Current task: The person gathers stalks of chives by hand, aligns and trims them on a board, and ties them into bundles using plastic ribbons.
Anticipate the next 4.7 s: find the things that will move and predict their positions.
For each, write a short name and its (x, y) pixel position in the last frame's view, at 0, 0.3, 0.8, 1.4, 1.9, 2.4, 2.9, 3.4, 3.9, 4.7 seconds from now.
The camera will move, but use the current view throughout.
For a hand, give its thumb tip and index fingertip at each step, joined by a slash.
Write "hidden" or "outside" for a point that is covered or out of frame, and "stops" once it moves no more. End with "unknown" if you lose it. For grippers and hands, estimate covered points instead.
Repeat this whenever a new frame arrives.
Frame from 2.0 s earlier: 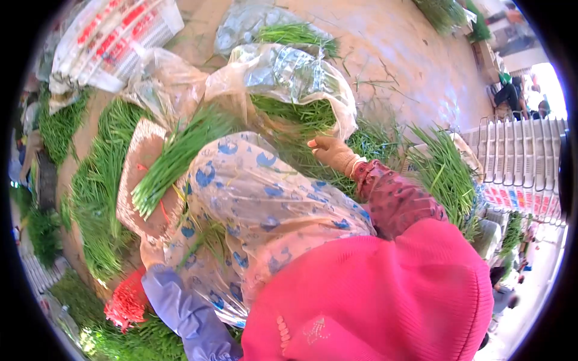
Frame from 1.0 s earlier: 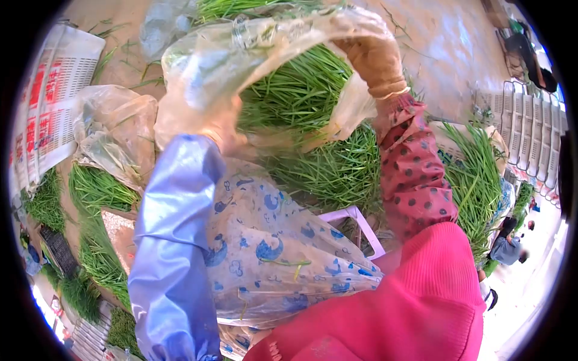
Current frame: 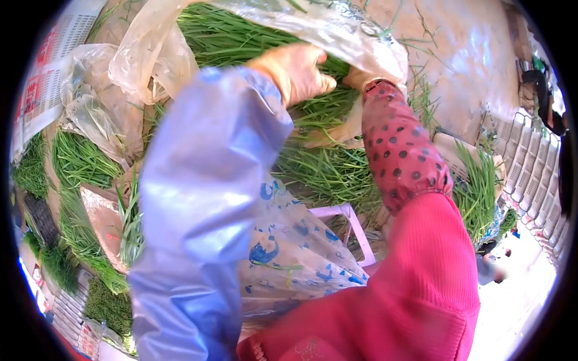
clear plastic bag of chives: (275, 45) (272, 61) (279, 67) stops
large bunch of green chives: hidden (264, 79) (252, 125) (255, 124) (267, 123) (295, 201) (173, 330) outside outside (149, 352)
left hand: (329, 86)/(318, 55) (315, 112)/(285, 108) (246, 113)/(257, 113) (245, 113)/(254, 112) (282, 121)/(298, 134) (321, 211)/(309, 188) (249, 344)/(235, 329) outside outside (163, 335)/(146, 330)
right hand: (349, 80)/(353, 50) (324, 95)/(326, 71) (336, 101)/(333, 106) (317, 98)/(322, 99) (270, 150)/(293, 111) (319, 261)/(314, 208) (279, 337)/(262, 325) outside outside outside

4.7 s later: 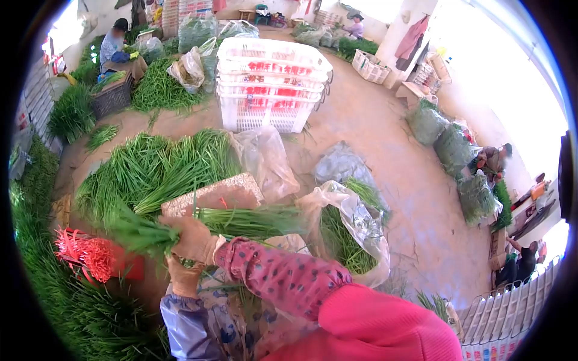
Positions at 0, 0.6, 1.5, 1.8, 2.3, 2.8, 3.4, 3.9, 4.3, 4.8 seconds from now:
large bunch of green chives: (154, 235) (183, 256) (234, 276) (264, 253) (281, 290) (276, 314) (285, 296) (301, 293) (306, 274) (296, 284)
small handful of loose chive leaves: hidden hidden hidden hidden (345, 228) (379, 259) (351, 261) hidden hidden hidden
left hand: (197, 254)/(171, 236) (253, 314)/(261, 283) (262, 288)/(270, 276) (280, 309)/(278, 300) (277, 346)/(273, 339) (255, 360)/(260, 352) (259, 339)/(261, 320) (265, 312)/(273, 280) (265, 288)/(286, 262) (251, 300)/(276, 271)
right hand: (165, 247)/(163, 231) (190, 257)/(180, 245) (303, 330)/(284, 322) (298, 282)/(273, 273) (328, 230)/(318, 230) (378, 242)/(375, 241) (342, 279)/(335, 272) (389, 279)/(395, 264) (309, 289)/(299, 268) (346, 276)/(343, 266)

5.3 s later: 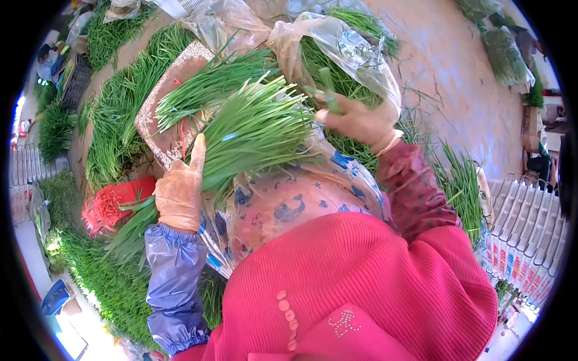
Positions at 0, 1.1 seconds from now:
large bunch of green chives: (237, 144) (225, 160)
left hand: (178, 174)/(200, 135) (197, 185)/(193, 147)
right hand: (320, 113)/(320, 104) (250, 94)/(242, 91)

